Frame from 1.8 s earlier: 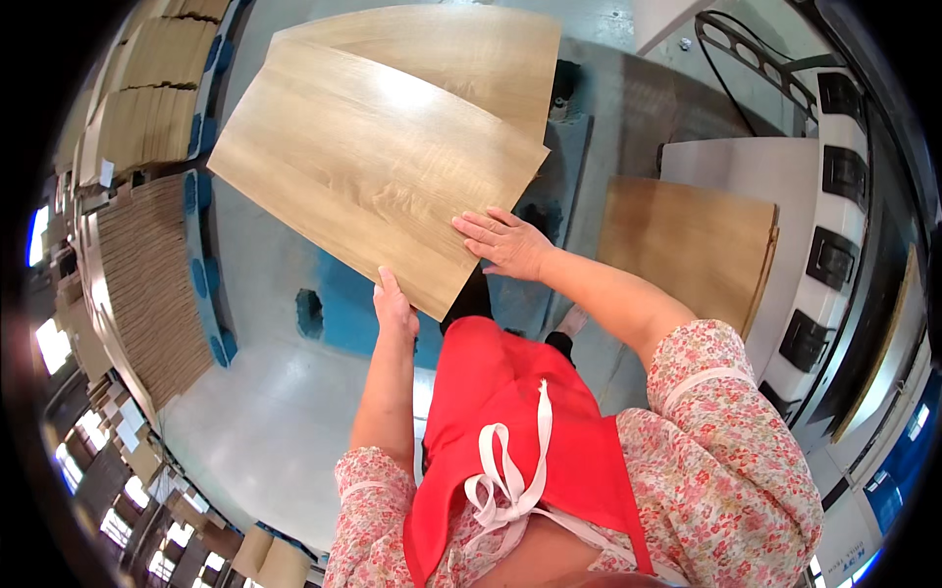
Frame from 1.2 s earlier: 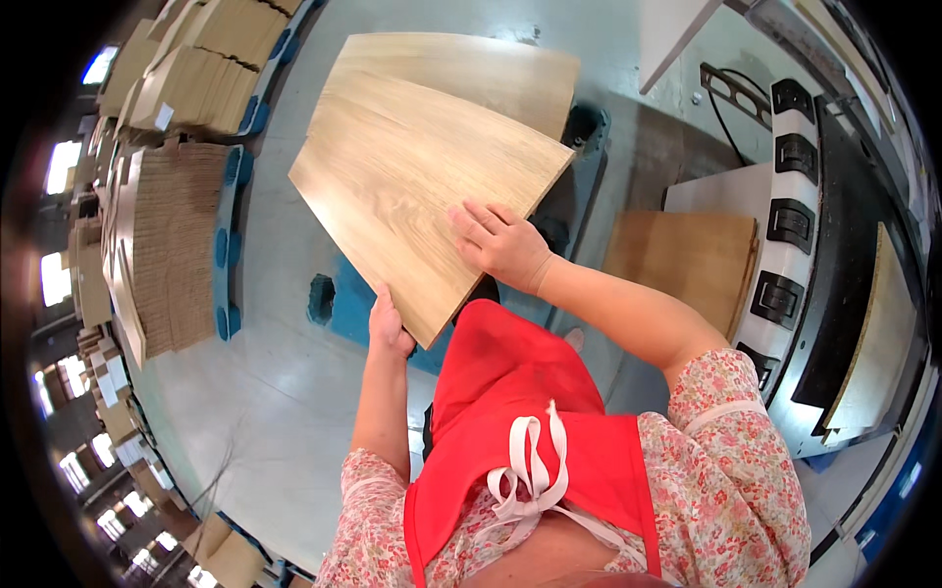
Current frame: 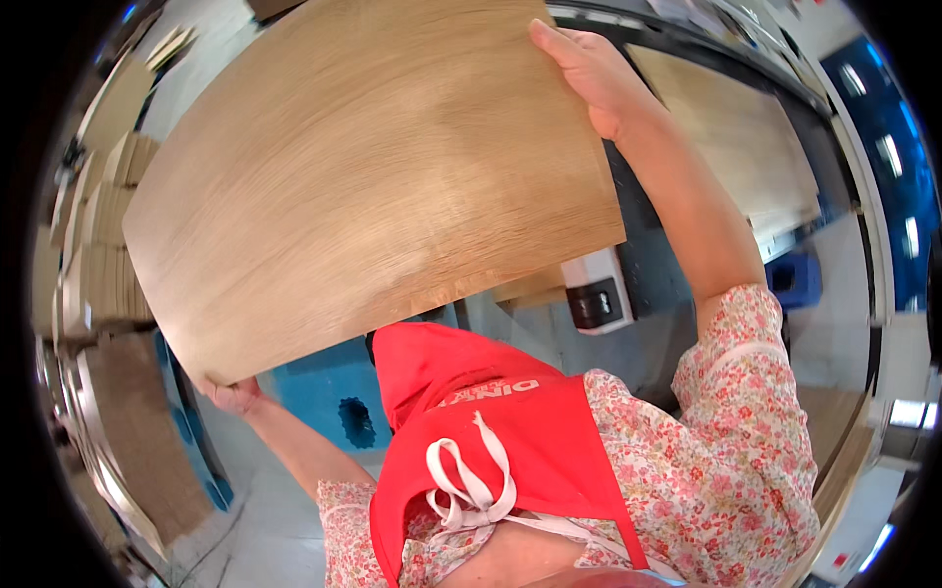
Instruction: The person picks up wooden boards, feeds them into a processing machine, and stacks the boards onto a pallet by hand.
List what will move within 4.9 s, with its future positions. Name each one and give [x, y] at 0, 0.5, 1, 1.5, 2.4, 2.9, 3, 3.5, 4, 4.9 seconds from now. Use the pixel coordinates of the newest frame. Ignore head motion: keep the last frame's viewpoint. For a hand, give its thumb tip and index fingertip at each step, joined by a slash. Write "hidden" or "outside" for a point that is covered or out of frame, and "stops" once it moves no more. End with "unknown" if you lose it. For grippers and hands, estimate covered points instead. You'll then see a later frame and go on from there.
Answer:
light oak laminate board: [375, 176] [516, 185] [596, 200] [703, 239] [697, 282] [684, 279] [684, 278] [786, 258] [735, 108] [750, 163]
left hand: [192, 372]/[191, 343] [228, 332]/[236, 297] [316, 265]/[314, 219] [348, 212]/[367, 183] [398, 167]/[359, 113] [395, 197]/[366, 160] [391, 193]/[360, 157] [375, 43]/[352, 18] outside [669, 129]/[654, 112]
right hand: [530, 24]/[514, 44] [716, 149]/[690, 145] [798, 269]/[781, 259] [791, 305]/[778, 297] [766, 318]/[767, 300] [750, 337]/[749, 319] [751, 338]/[749, 319] [856, 341]/[855, 311] [730, 216]/[740, 201] [729, 212]/[733, 203]

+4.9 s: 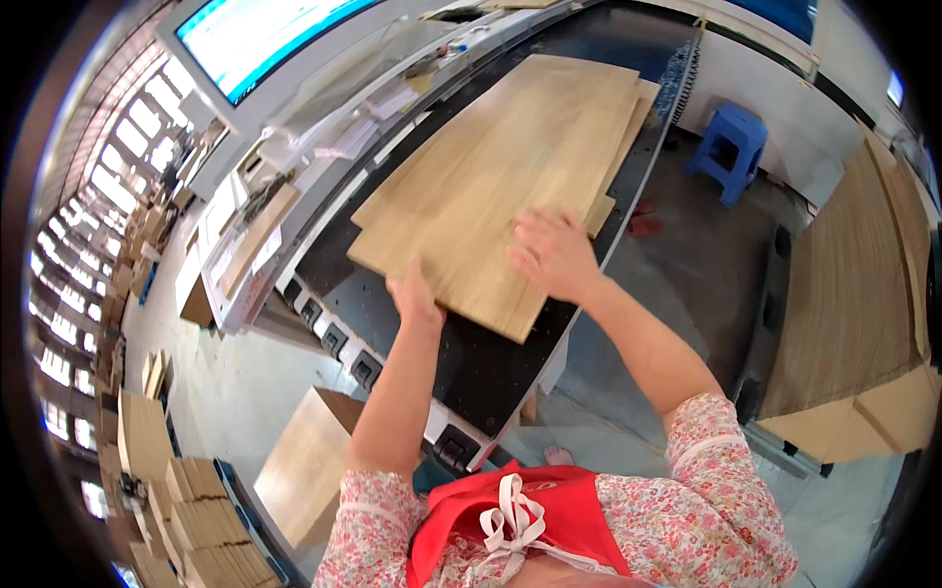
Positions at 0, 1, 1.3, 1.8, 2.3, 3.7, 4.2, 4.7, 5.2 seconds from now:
light oak laminate board: [500, 184] [482, 163] stops
light oak laminate board: [305, 463] [305, 463] [305, 463] [327, 481] [334, 498] [277, 446] [293, 447] [319, 403] [358, 384]
left hand: [418, 252]/[409, 245] [367, 503]/[378, 496] [362, 524]/[379, 517] [378, 503]/[390, 493] [381, 536]/[391, 523] [336, 503]/[326, 482] [312, 578]/[302, 560] [274, 574]/[266, 553] [289, 516]/[278, 503]
right hand: [514, 255]/[521, 236] [270, 403]/[276, 391] [335, 425]/[327, 410] [389, 496]/[381, 482] [399, 509]/[383, 498] [207, 427]/[223, 421] [260, 334]/[273, 346] [328, 199]/[339, 215] [519, 154]/[517, 167]

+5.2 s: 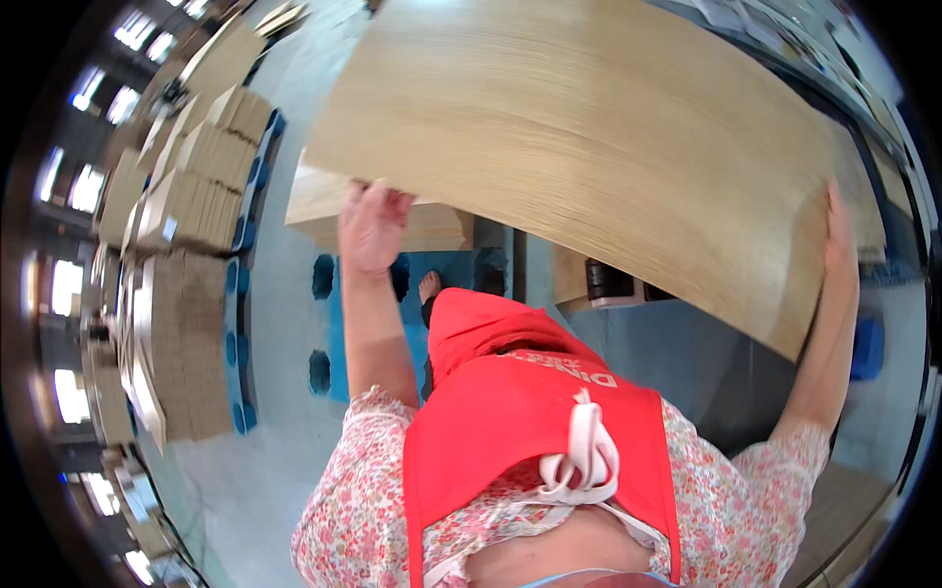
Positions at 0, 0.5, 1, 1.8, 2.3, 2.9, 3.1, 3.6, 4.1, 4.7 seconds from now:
light oak laminate board: [589, 147] [652, 147] [719, 76] [721, 186] [790, 166] [753, 112] stops
light oak laminate board: [324, 191] [324, 191] [324, 191] [324, 191] [324, 191] [324, 191] [324, 191] [375, 178] [364, 212] [306, 210]
left hand: [377, 182]/[377, 161] [468, 171]/[471, 137] [497, 108]/[527, 98] [536, 138]/[549, 130] [697, 254]/[708, 253] [437, 232]/[444, 232] [409, 246]/[422, 251] [385, 246]/[402, 261] [376, 267]/[392, 266] [370, 215]/[369, 200]
right hand: [825, 181]/[808, 180] [858, 259]/[837, 250] [903, 309]/[893, 283] [846, 266]/[857, 259] [774, 226]/[785, 206] [728, 129]/[739, 132] [437, 105]/[442, 98] [430, 195]/[435, 178] [441, 244]/[432, 237] [340, 201]/[335, 187]

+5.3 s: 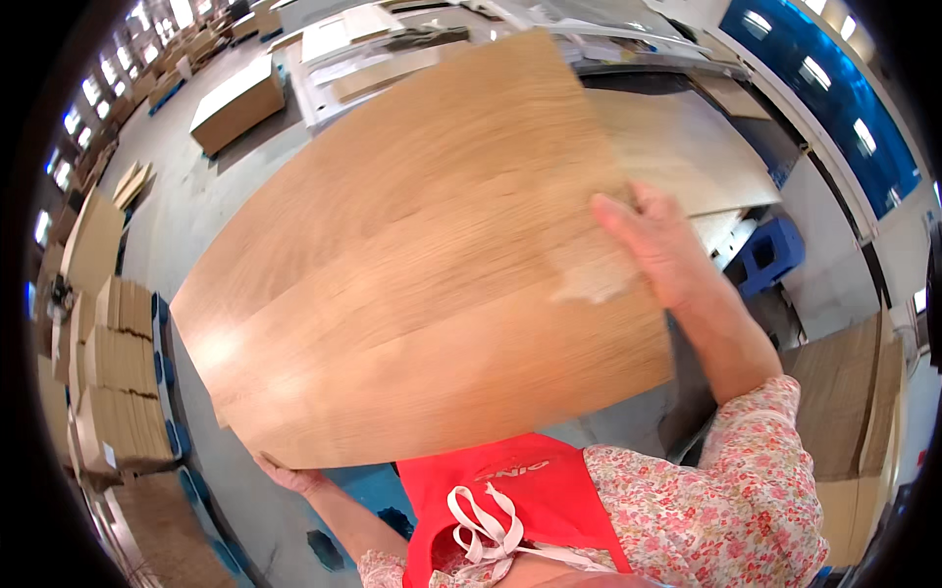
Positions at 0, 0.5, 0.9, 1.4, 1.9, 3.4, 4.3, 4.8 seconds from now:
light oak laminate board: [434, 272] [541, 213] [619, 167] [675, 137] stops
light oak laminate board: [274, 342] [274, 342] [274, 342] [274, 342] [280, 346] [226, 361] [675, 255] [684, 176]
left hand: [256, 454]/[255, 426] [418, 294]/[424, 271] [630, 337]/[639, 332] [361, 387]/[372, 384] [321, 415]/[340, 419] [293, 361]/[313, 334] [564, 338]/[562, 315] [688, 267]/[709, 299]
right hand: [592, 200]/[583, 198] [739, 215]/[746, 193] [693, 221]/[695, 209] [357, 254]/[356, 233] [332, 316]/[331, 300] [263, 349]/[279, 324] [782, 401]/[788, 370] [650, 472]/[652, 468]

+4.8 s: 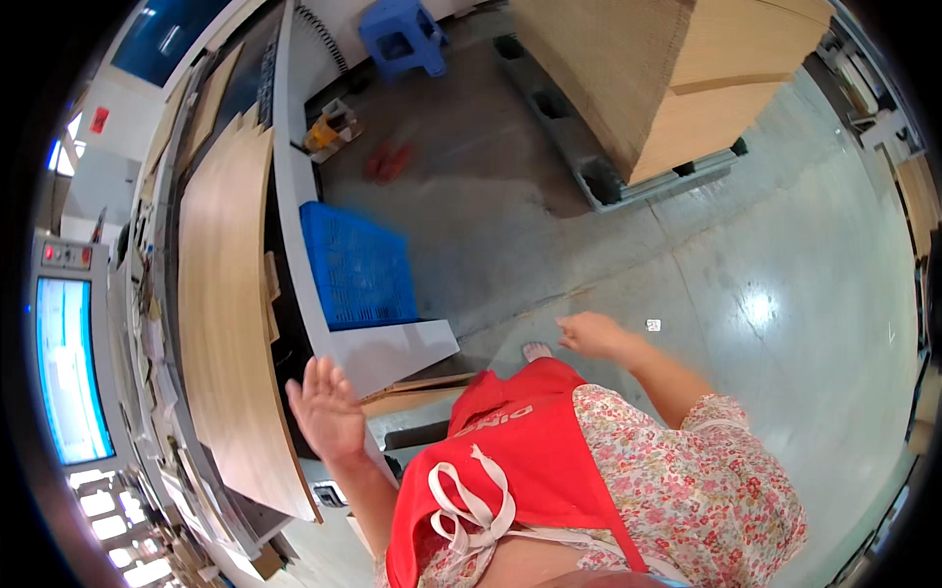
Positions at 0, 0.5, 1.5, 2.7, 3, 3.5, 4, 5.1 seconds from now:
oak board with drilled corner holes: [213, 97] [213, 97] [213, 97] [225, 72] [257, 55] [269, 57] [304, 15] outside
left hand: [284, 387]/[311, 363] [451, 242]/[451, 244] [344, 21]/[337, 21] [256, 63]/[239, 77] [292, 40]/[272, 47] [293, 31]/[286, 42] outside outside
right hand: [558, 340]/[559, 327] [537, 277]/[539, 265] [517, 69]/[521, 71] [288, 11]/[285, 12] [278, 25]/[273, 25] [284, 33]/[285, 42] [268, 47]/[262, 62] outside

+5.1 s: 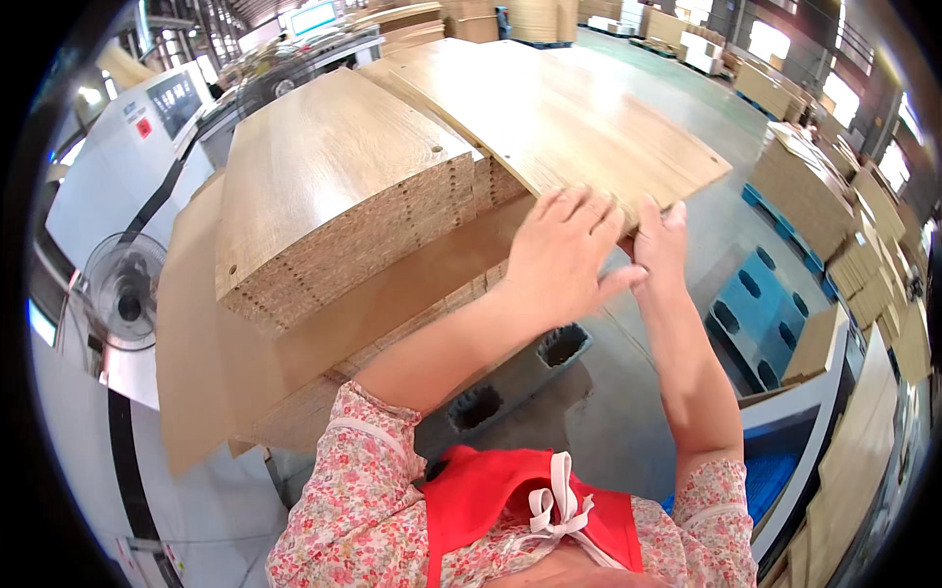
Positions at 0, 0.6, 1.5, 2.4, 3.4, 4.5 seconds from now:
light oak laminate board: [854, 448] [854, 448] [854, 448] [854, 448] [749, 585] hidden
oak board with drilled corner holes: [552, 118] [534, 95] [526, 90] [547, 92] hidden hidden
left hand: [628, 266]/[619, 212] [507, 168]/[502, 148] [471, 154]/[462, 144] [460, 141]/[446, 127] [707, 484]/[756, 471] unknown
right hand: [645, 193]/[650, 190] [654, 118]/[654, 113] [604, 104]/[598, 109] [712, 181]/[731, 164] outside unknown

